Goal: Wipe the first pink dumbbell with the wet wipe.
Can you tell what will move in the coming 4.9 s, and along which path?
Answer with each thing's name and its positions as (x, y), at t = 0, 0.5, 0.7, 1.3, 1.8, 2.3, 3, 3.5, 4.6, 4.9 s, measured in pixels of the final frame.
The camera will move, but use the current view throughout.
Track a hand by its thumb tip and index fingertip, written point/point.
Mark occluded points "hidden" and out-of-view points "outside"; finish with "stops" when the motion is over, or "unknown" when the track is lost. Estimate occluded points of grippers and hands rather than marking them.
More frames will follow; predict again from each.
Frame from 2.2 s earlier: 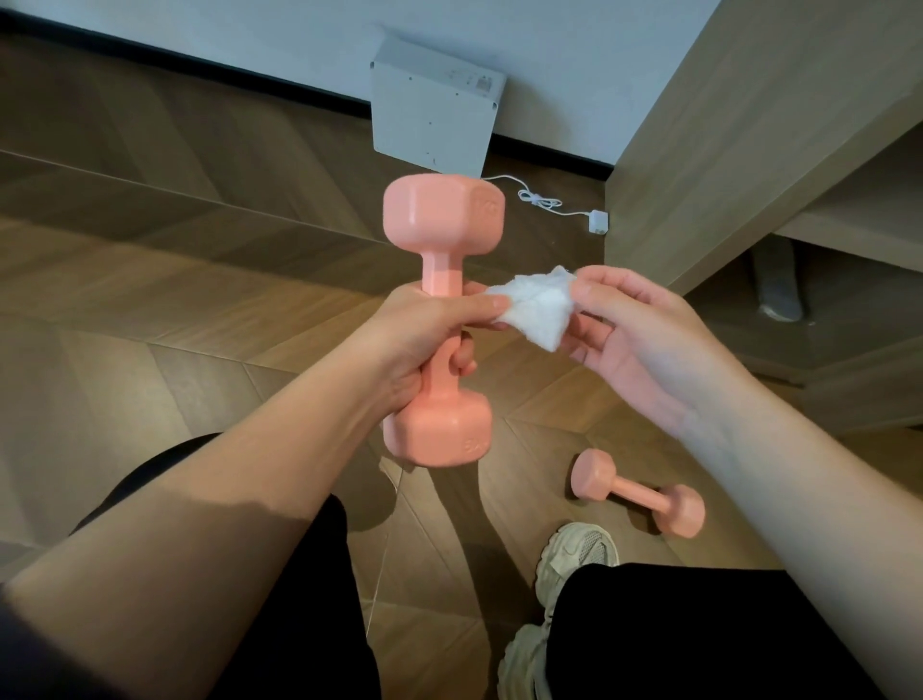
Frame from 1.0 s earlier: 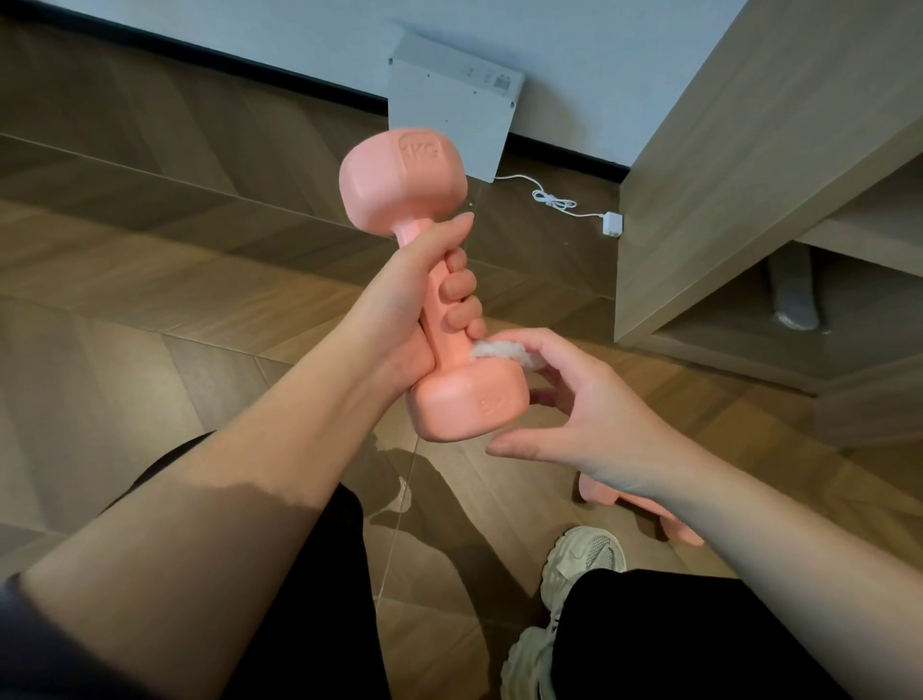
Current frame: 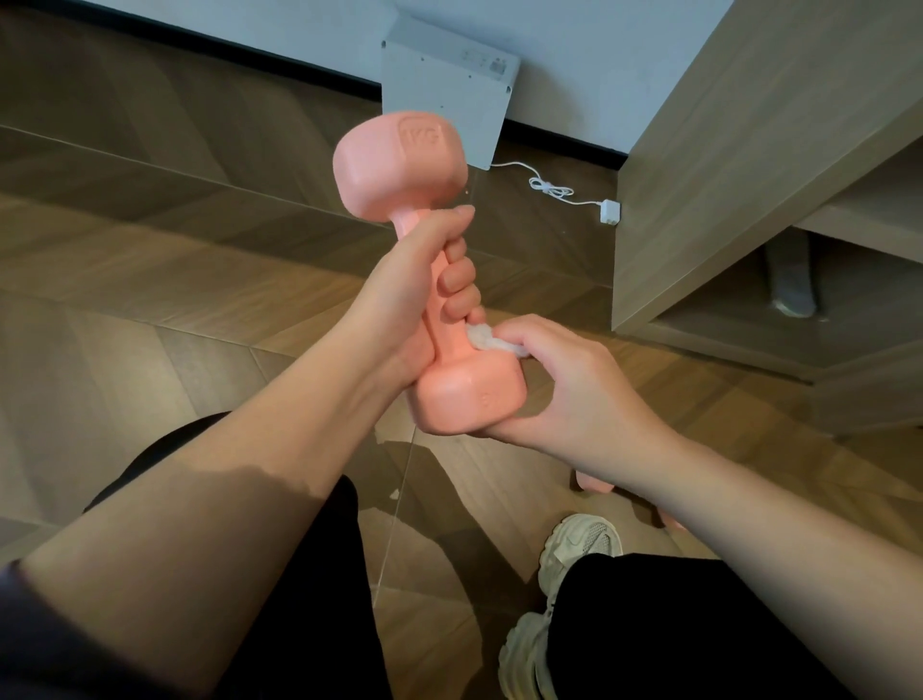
pink dumbbell: (436, 277) (450, 272) (432, 301) (439, 292) (425, 293) (437, 287) (442, 292) (442, 279) (453, 277) (456, 301)
left hand: (476, 215)/(449, 257) (490, 223)/(476, 251) (473, 221)/(446, 252) (483, 230)/(436, 258) (466, 215)/(439, 245) (480, 222)/(440, 251) (483, 230)/(449, 253) (478, 211)/(456, 239) (492, 215)/(475, 235) (494, 234)/(463, 257)
right hand: (458, 425)/(479, 354) (464, 428)/(485, 358) (459, 436)/(485, 369) (446, 439)/(470, 371) (470, 418)/(489, 360) (457, 418)/(490, 367) (470, 418)/(498, 364) (475, 407)/(490, 345) (470, 404)/(508, 346) (476, 425)/(486, 375)

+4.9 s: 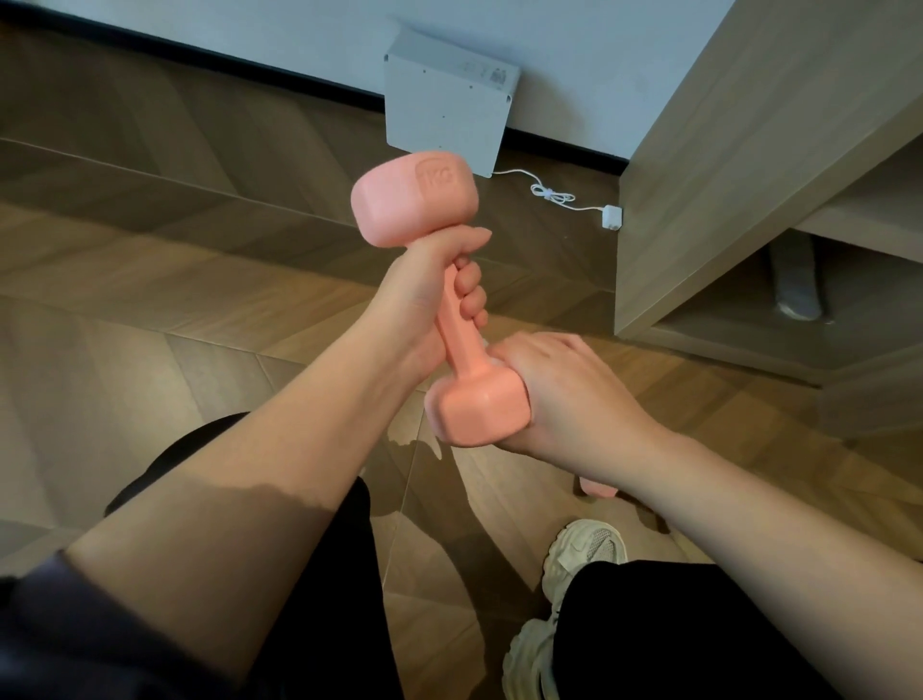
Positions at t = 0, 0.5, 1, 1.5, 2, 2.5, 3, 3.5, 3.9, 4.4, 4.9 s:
pink dumbbell: (451, 305) (447, 297) (440, 301) (439, 298) (440, 300) (450, 302) (415, 322) (447, 333) (437, 334) (452, 313) (468, 321)
white wet wipe: (487, 348) (489, 330) (485, 347) (489, 342) (487, 342) (441, 372) (543, 317) (533, 260) (554, 297) (499, 365) (529, 359)
left hand: (489, 240)/(458, 262) (485, 221)/(466, 225) (479, 215)/(462, 241) (474, 217)/(453, 246) (472, 220)/(441, 251) (487, 230)/(435, 264) (473, 279)/(447, 292) (516, 339)/(505, 286) (487, 289)/(471, 294) (485, 243)/(481, 261) (505, 249)/(498, 267)
right hand: (473, 427)/(483, 377) (492, 404)/(490, 358) (475, 419)/(493, 371) (470, 408)/(498, 364) (471, 409)/(486, 371) (474, 446)/(477, 391) (552, 323)/(549, 333) (559, 277)/(531, 233) (573, 302)/(538, 275) (497, 352)/(487, 368) (514, 343)/(509, 339)

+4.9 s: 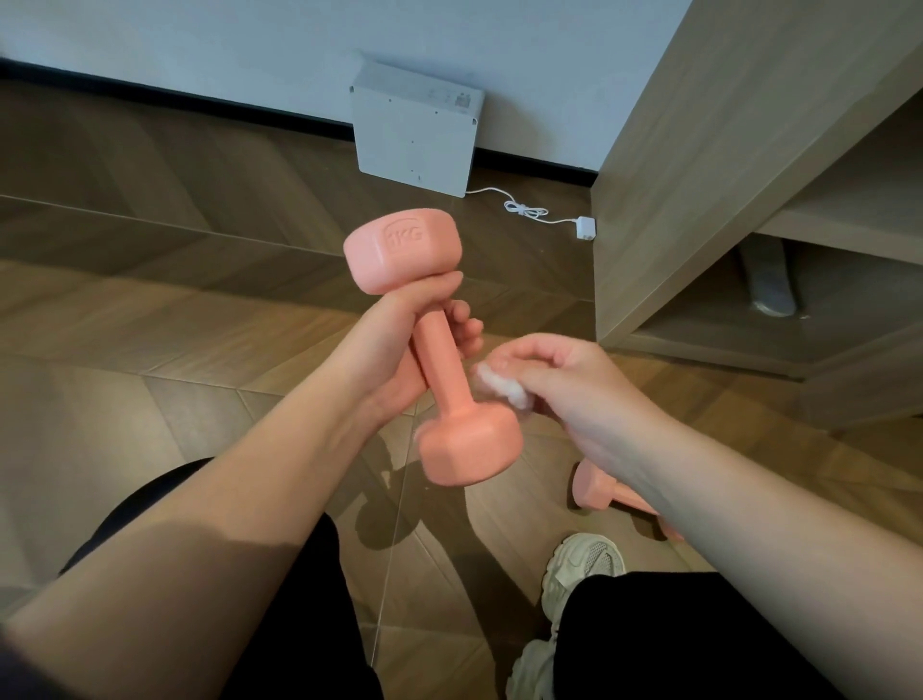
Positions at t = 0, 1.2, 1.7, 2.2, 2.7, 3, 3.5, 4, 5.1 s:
pink dumbbell: (437, 351) (418, 375) (426, 370) (423, 340) (449, 361) (437, 357) (496, 314) (553, 254) (512, 285)
white wet wipe: (500, 384) (512, 316) (512, 321) (467, 366) (463, 399) (461, 396) (486, 352) (498, 276) (506, 283)
left hand: (468, 277)/(461, 296) (486, 317)/(483, 317) (491, 311)/(491, 310) (459, 269)/(455, 290) (495, 294)/(484, 304) (485, 286)/(493, 306) (464, 298)/(470, 341) (498, 288)/(500, 300) (462, 310)/(477, 328)
right hand: (486, 369)/(479, 366) (575, 272)/(556, 282) (555, 278)/(524, 300) (455, 380)/(461, 389) (441, 414)/(447, 391) (446, 409)/(439, 396) (480, 348)/(468, 349) (504, 283)/(497, 282) (504, 255)/(495, 279)

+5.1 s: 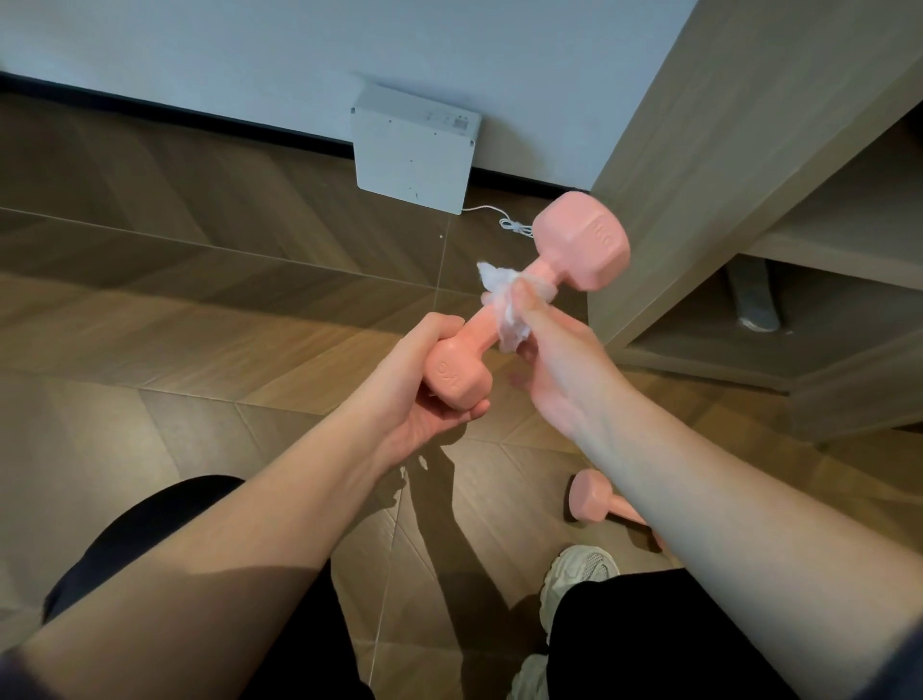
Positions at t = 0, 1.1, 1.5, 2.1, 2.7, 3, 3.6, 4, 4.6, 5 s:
pink dumbbell: (516, 303) (533, 300) (544, 300) (535, 300) (546, 295) (554, 290) (561, 310) (572, 309) (549, 299) (541, 275)
white wet wipe: (511, 300) (547, 283) (550, 286) (503, 321) (566, 286) (571, 265) (578, 274) (591, 276) (539, 299) (489, 295)
left hand: (469, 326)/(482, 344) (480, 319)/(492, 341) (486, 321)/(505, 345) (483, 314)/(503, 334) (517, 337)/(462, 275) (460, 278)/(517, 335) (514, 346)/(483, 297) (540, 366)/(497, 290) (514, 342)/(470, 288) (468, 281)/(496, 298)
right hand: (510, 275)/(498, 297) (560, 250)/(535, 268) (560, 257)/(534, 271) (480, 326)/(480, 322) (580, 250)/(565, 272) (588, 234)/(570, 242) (574, 245)/(557, 267) (573, 256)/(579, 271) (495, 284)/(494, 288) (474, 289)/(446, 293)

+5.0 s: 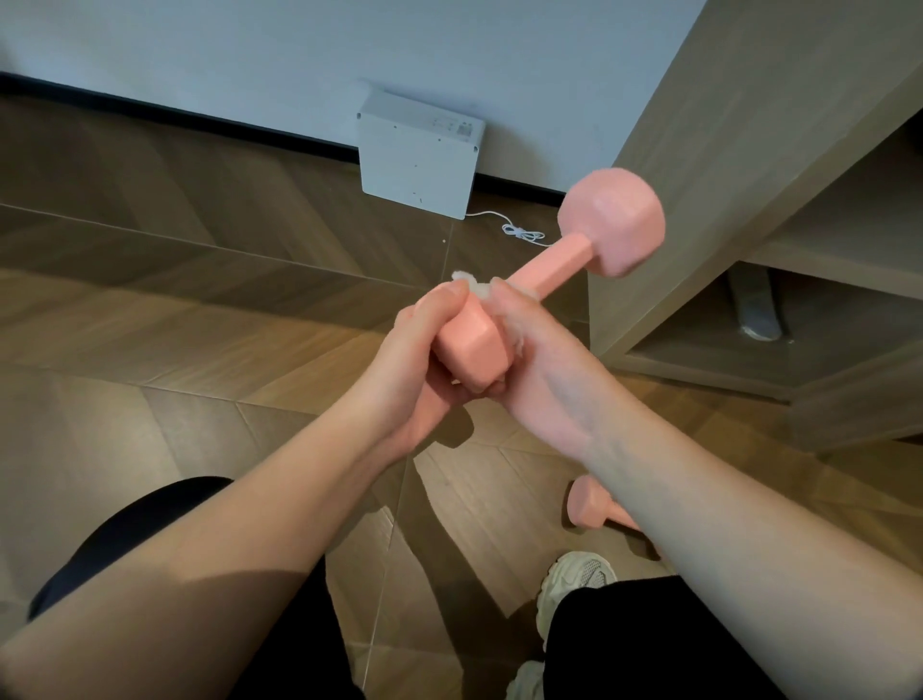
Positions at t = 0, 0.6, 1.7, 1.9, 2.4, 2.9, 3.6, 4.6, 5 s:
pink dumbbell: (539, 277) (537, 266) (554, 269) (558, 265) (544, 240) (553, 273) (556, 282) (589, 255) (608, 313)
white wet wipe: (487, 296) (486, 284) (581, 241) (582, 231) (483, 253) (500, 255) (568, 260) (519, 271) (613, 285)
left hand: (467, 281)/(494, 300) (455, 274)/(507, 296) (514, 343)/(472, 260) (479, 280)/(497, 312) (441, 251)/(501, 277) (514, 360)/(469, 254) (503, 358)/(500, 262) (487, 276)/(535, 300) (529, 328)/(560, 345)
right hand: (472, 290)/(445, 294) (492, 312)/(472, 301) (604, 223)/(574, 232) (603, 211)/(576, 215) (489, 277)/(469, 276) (493, 278)/(482, 277) (585, 231)/(561, 261) (527, 277)/(512, 280) (623, 270)/(598, 279)

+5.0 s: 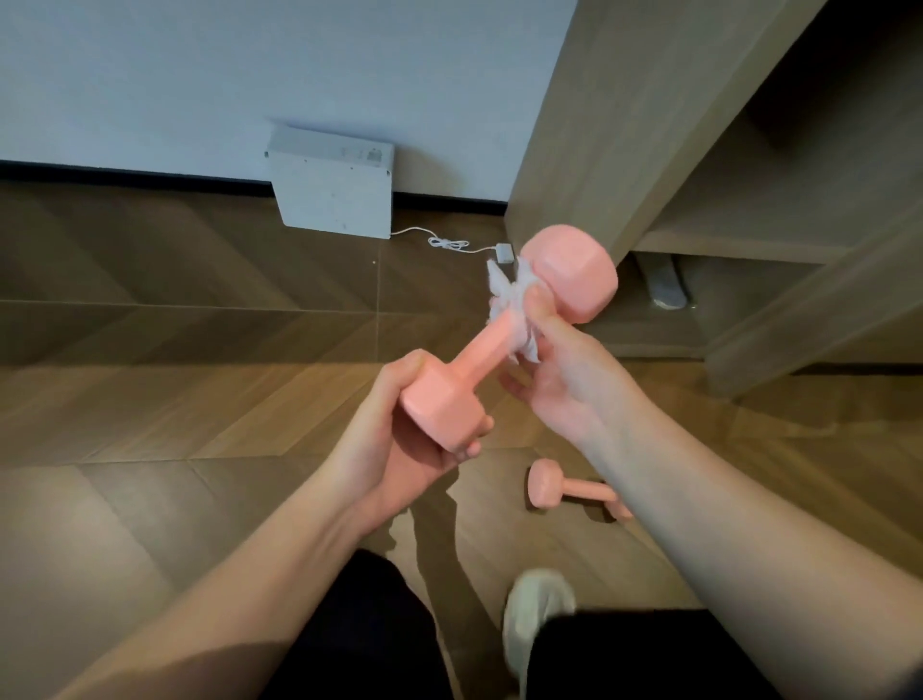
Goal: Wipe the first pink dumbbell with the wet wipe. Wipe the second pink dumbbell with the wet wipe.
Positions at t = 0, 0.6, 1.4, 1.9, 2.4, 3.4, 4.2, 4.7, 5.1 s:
pink dumbbell: (502, 338) (616, 294) (507, 334) (515, 309) stops
pink dumbbell: (584, 489) (584, 489) (584, 489) (584, 489) (584, 489) (583, 489) (473, 337) (389, 391) (356, 379)
white wet wipe: (513, 303) (602, 276) (562, 366) (573, 380) (568, 385) (579, 495) (507, 353) (470, 279) (449, 286)
left hand: (443, 358)/(478, 361) (586, 315)/(574, 322) (512, 354)/(493, 355) (520, 323)/(503, 327) (528, 331)/(516, 337) (553, 497)/(549, 465) (495, 333)/(484, 301) (431, 359)/(428, 359) (401, 352)/(404, 356)
right hand: (517, 291)/(501, 298) (619, 265)/(597, 283) (562, 356)/(563, 360) (577, 371)/(577, 376) (573, 380)/(570, 384) (576, 499)/(573, 488) (504, 345)/(499, 345) (490, 305)/(473, 272) (475, 322)/(440, 289)

